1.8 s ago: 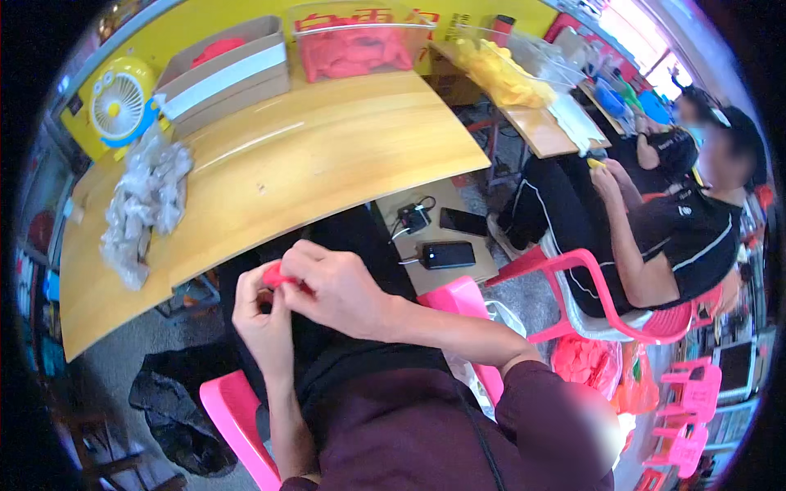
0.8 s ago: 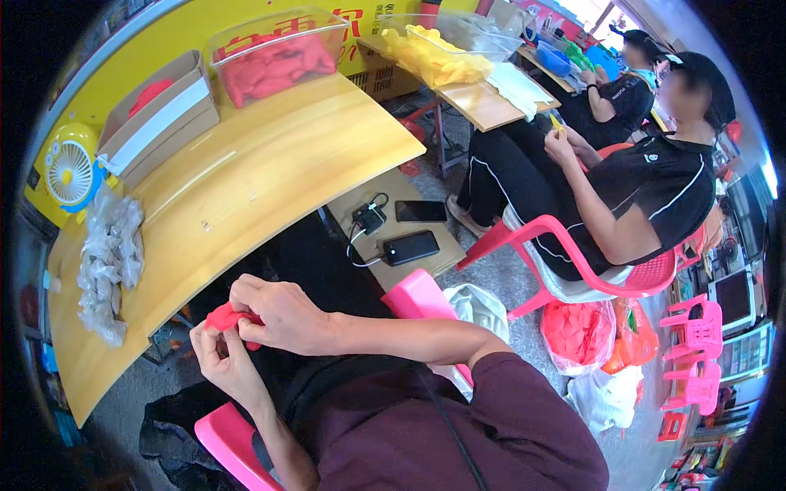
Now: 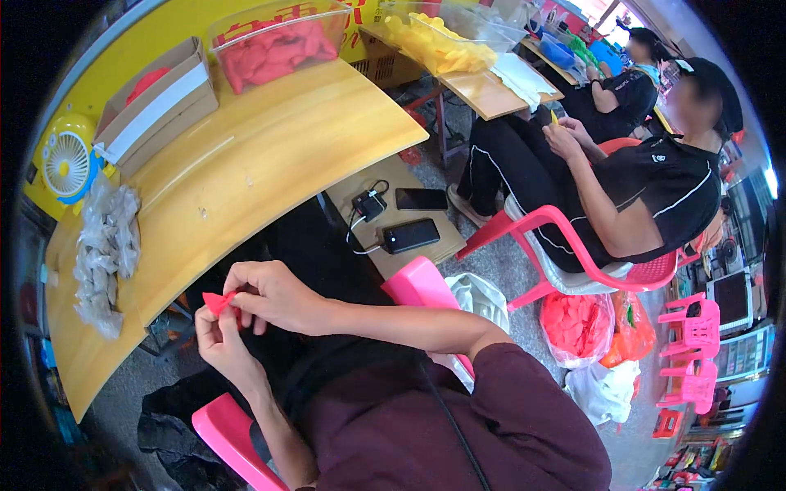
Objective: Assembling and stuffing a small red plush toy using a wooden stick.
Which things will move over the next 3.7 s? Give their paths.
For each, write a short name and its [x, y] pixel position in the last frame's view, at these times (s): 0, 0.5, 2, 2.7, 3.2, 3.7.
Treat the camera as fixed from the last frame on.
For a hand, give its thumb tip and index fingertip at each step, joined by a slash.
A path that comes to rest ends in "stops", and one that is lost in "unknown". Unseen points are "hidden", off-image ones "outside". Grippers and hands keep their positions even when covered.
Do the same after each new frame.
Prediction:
small red fabric toy shell: [219, 302] [227, 301] [221, 294] [226, 295] [235, 295] [228, 296]
left hand: [225, 306]/[228, 312] [226, 311]/[219, 303] [234, 309]/[245, 312] [231, 314]/[220, 310] [256, 312]/[246, 320] [230, 312]/[221, 305]
right hand: [234, 299]/[235, 303] [239, 311]/[243, 305] [238, 299]/[241, 297] [237, 312]/[239, 306] [244, 292]/[234, 281] [236, 308]/[230, 295]

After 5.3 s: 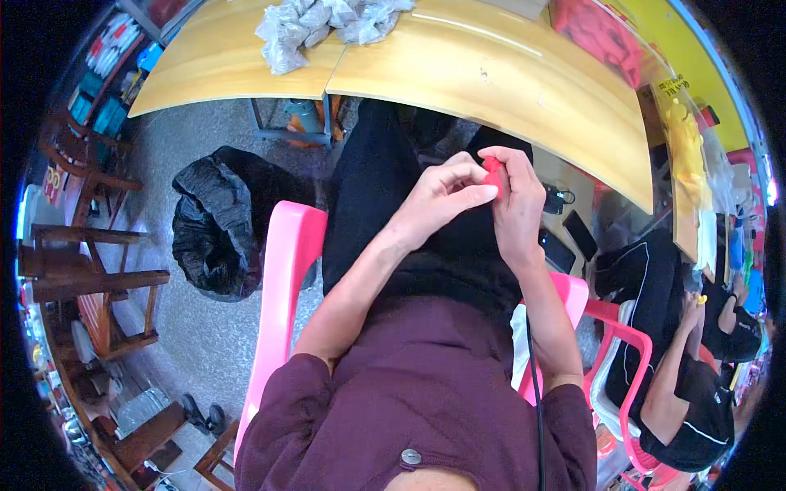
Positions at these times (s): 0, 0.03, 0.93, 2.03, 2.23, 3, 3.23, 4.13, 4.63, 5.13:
small red fabric toy shell: [494, 176] [493, 176] [475, 172] [460, 162] [467, 168] [470, 169] [489, 167] [507, 211] [510, 194] [529, 148]
left hand: [488, 190]/[488, 188] [493, 196]/[492, 195] [466, 163]/[472, 162] [448, 160]/[458, 157] [467, 177]/[469, 164] [453, 163]/[454, 157] [474, 175]/[468, 169] [505, 200]/[493, 217] [501, 214]/[509, 191] [506, 122]/[511, 119]
right hand: [491, 166]/[491, 158] [492, 165]/[491, 157] [491, 160]/[483, 171] [494, 155]/[486, 157] [482, 163]/[482, 163] [524, 144]/[506, 148] [507, 153]/[501, 151] [532, 181]/[517, 197] [548, 181]/[538, 191] [537, 175]/[537, 175]

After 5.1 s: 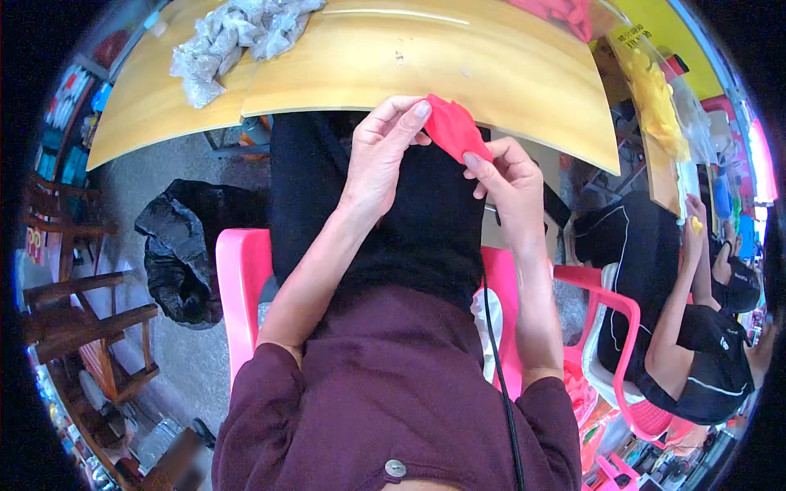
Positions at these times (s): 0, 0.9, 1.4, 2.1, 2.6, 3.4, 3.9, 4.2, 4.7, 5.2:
small red fabric toy shell: [454, 130] [424, 59] [364, 36] [322, 22] [333, 13] [319, 17] [318, 20] [339, 19] [331, 38] [336, 37]
thin wooden stick: [398, 14] [398, 14] [392, 17] [402, 26] [408, 27] [390, 32] [398, 34] [408, 33] [397, 32] [403, 41]
left hand: [420, 108]/[429, 102] [409, 39]/[411, 38] [334, 19]/[350, 20] [288, 7]/[309, 4] [298, 3]/outside [296, 8]/[312, 1] [294, 10]/[312, 5] [322, 10]/[339, 8] [303, 16]/[338, 24] [303, 15]/[339, 25]
right hand: [468, 157]/[470, 157] [458, 43]/[453, 52] [430, 31]/[437, 24] [475, 70]/[468, 44] [478, 72]/[472, 49] [466, 70]/[458, 48] [468, 74]/[459, 51] [471, 74]/[463, 52] [468, 76]/[463, 48] [470, 83]/[463, 52]

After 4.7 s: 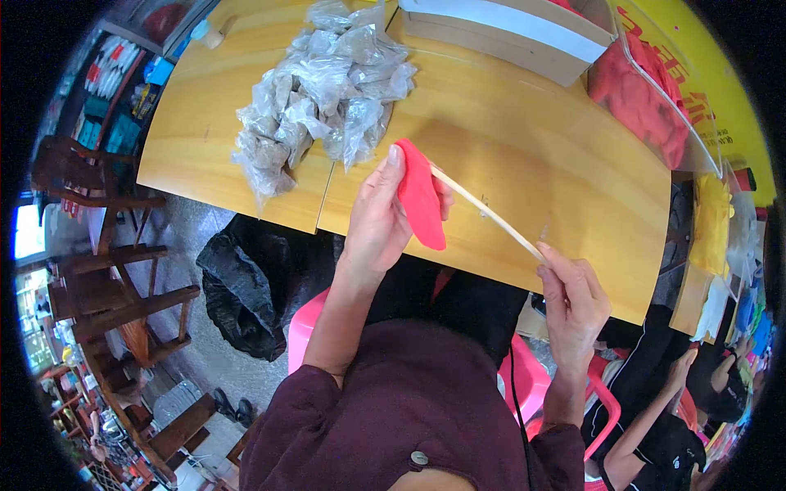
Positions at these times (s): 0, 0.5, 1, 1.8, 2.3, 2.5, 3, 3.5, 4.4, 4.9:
small red fabric toy shell: [419, 194] [425, 195] [462, 212] [470, 193] [468, 184] [461, 186] [457, 179] [463, 190] [454, 215] [487, 203]
thin wooden stick: [489, 212] [494, 227] [504, 232] [500, 225] [494, 226] [488, 226] [490, 215] [487, 226] [495, 227] [502, 235]
left hand: [388, 149]/[428, 168] [389, 151]/[429, 170] [479, 204]/[483, 196] [486, 196]/[490, 174] [485, 189]/[491, 180] [465, 181]/[482, 173] [457, 180]/[464, 159] [450, 175]/[461, 174] [435, 165]/[455, 139] [458, 207]/[466, 201]
right hand: [539, 269]/[546, 246] [537, 276]/[544, 251] [525, 267]/[526, 245] [526, 257]/[529, 234] [509, 253]/[511, 232] [503, 250]/[501, 230] [505, 246]/[501, 225] [500, 257]/[493, 237] [518, 258]/[517, 240] [520, 263]/[516, 244]

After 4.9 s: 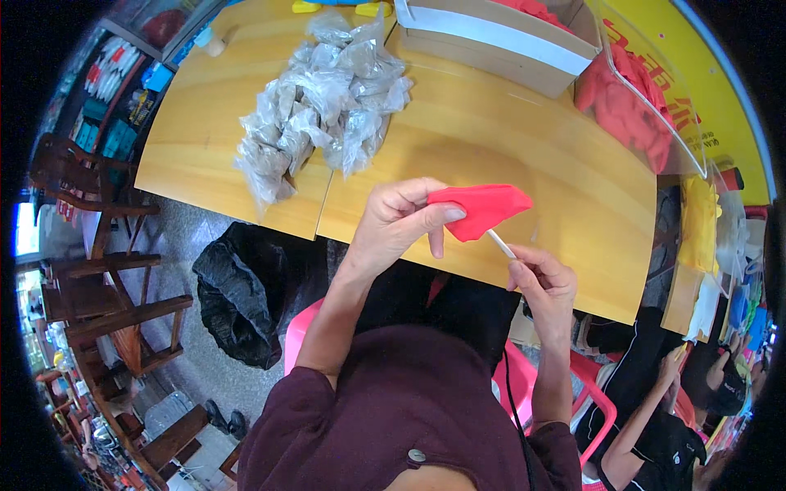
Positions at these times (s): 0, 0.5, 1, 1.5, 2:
small red fabric toy shell: [480, 207] [474, 196] [469, 197] [457, 179] [453, 205]
thin wooden stick: [495, 237] [498, 227] [497, 226] [490, 212] [491, 218]
left hand: [454, 212]/[461, 207] [463, 211]/[470, 209] [481, 225]/[484, 226] [449, 179]/[448, 148] [456, 176]/[456, 181]
right hand: [512, 265]/[508, 248] [511, 263]/[504, 245] [500, 248]/[499, 228] [501, 239]/[489, 227] [498, 245]/[501, 226]

